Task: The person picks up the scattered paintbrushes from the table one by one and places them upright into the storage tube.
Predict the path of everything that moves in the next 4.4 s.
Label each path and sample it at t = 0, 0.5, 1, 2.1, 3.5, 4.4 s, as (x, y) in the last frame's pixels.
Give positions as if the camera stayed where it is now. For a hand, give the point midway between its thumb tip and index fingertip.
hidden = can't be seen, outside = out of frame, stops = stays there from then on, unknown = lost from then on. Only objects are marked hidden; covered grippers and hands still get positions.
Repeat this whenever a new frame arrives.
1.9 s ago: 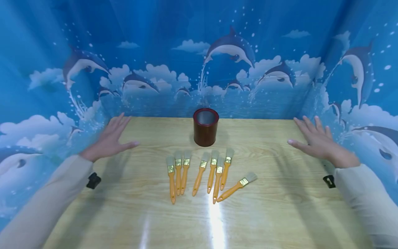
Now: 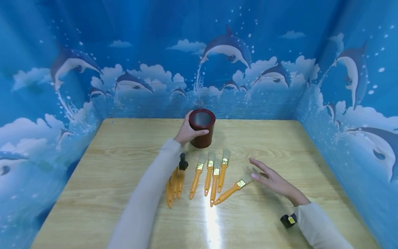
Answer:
dark red cylindrical storage tube: (202, 129) (202, 129) (197, 129) (160, 134) (139, 155) hidden
left hand: (199, 119) (200, 120) (196, 120) (156, 125) (132, 147) unknown
right hand: (251, 166) (250, 169) (249, 169) (246, 172) (247, 171) (252, 180)

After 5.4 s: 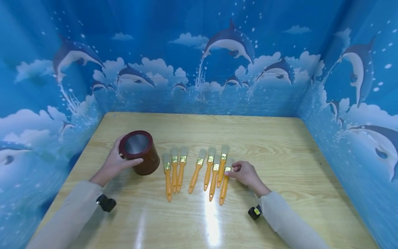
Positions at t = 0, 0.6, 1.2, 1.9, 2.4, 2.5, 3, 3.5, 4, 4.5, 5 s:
orange-handled paintbrush: (226, 181) (224, 179) (238, 176) (192, 136) (163, 123) (157, 126) (145, 140) (140, 149) stops
right hand: (229, 170) (226, 169) (233, 166) (194, 131) (166, 120) (159, 123) (144, 137) (187, 132) (217, 145) (219, 155) (219, 157)

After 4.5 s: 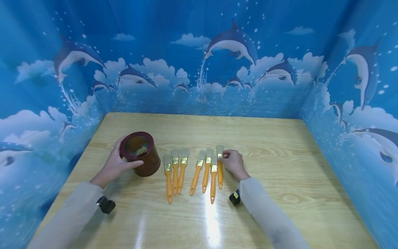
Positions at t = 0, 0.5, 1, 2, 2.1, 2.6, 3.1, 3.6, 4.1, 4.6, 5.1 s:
orange-handled paintbrush: (220, 167) (223, 167) (228, 164) (214, 151) (210, 146) (179, 129) (152, 126) (146, 139) (127, 150) stops
right hand: (220, 156) (220, 159) (225, 156) (212, 141) (208, 138) (180, 124) (152, 124) (150, 131) (187, 139) (209, 149) (222, 157)

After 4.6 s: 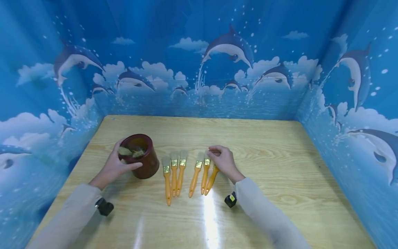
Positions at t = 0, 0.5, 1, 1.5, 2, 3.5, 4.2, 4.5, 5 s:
orange-handled paintbrush: (213, 176) (213, 176) (214, 174) (217, 173) (223, 174) (187, 150) (159, 131) (151, 128) (130, 144)
right hand: (208, 150) (221, 158) (217, 163) (216, 164) (218, 165) (179, 137) (155, 128) (147, 126) (147, 130)

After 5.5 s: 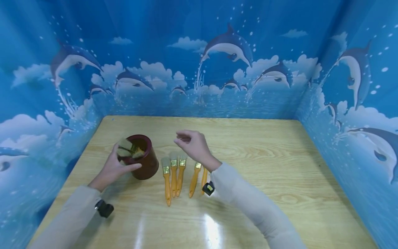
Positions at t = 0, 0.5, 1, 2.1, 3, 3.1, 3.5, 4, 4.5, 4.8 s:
orange-handled paintbrush: (205, 176) (205, 176) (205, 176) (210, 171) (216, 171) (216, 168) (207, 153) (185, 137) (157, 125) (147, 128)
right hand: (174, 136) (201, 145) (210, 157) (207, 161) (213, 161) (213, 158) (205, 143) (186, 130) (158, 121) (147, 125)

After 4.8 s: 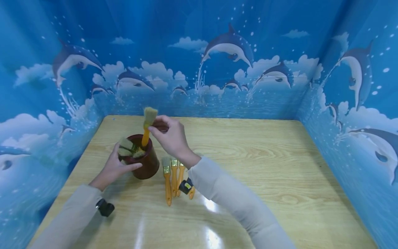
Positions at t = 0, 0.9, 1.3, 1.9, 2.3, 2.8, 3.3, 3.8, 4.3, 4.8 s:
orange-handled paintbrush: (147, 128) (138, 140) stops
orange-handled paintbrush: (192, 193) (192, 193) (192, 193) (192, 193) (192, 173) (198, 172) (199, 170) (202, 161) (189, 145) (172, 136)
right hand: (147, 125) (159, 137) (181, 144) (199, 157) (196, 163) (196, 166) (198, 165) (200, 154) (192, 140) (176, 130)

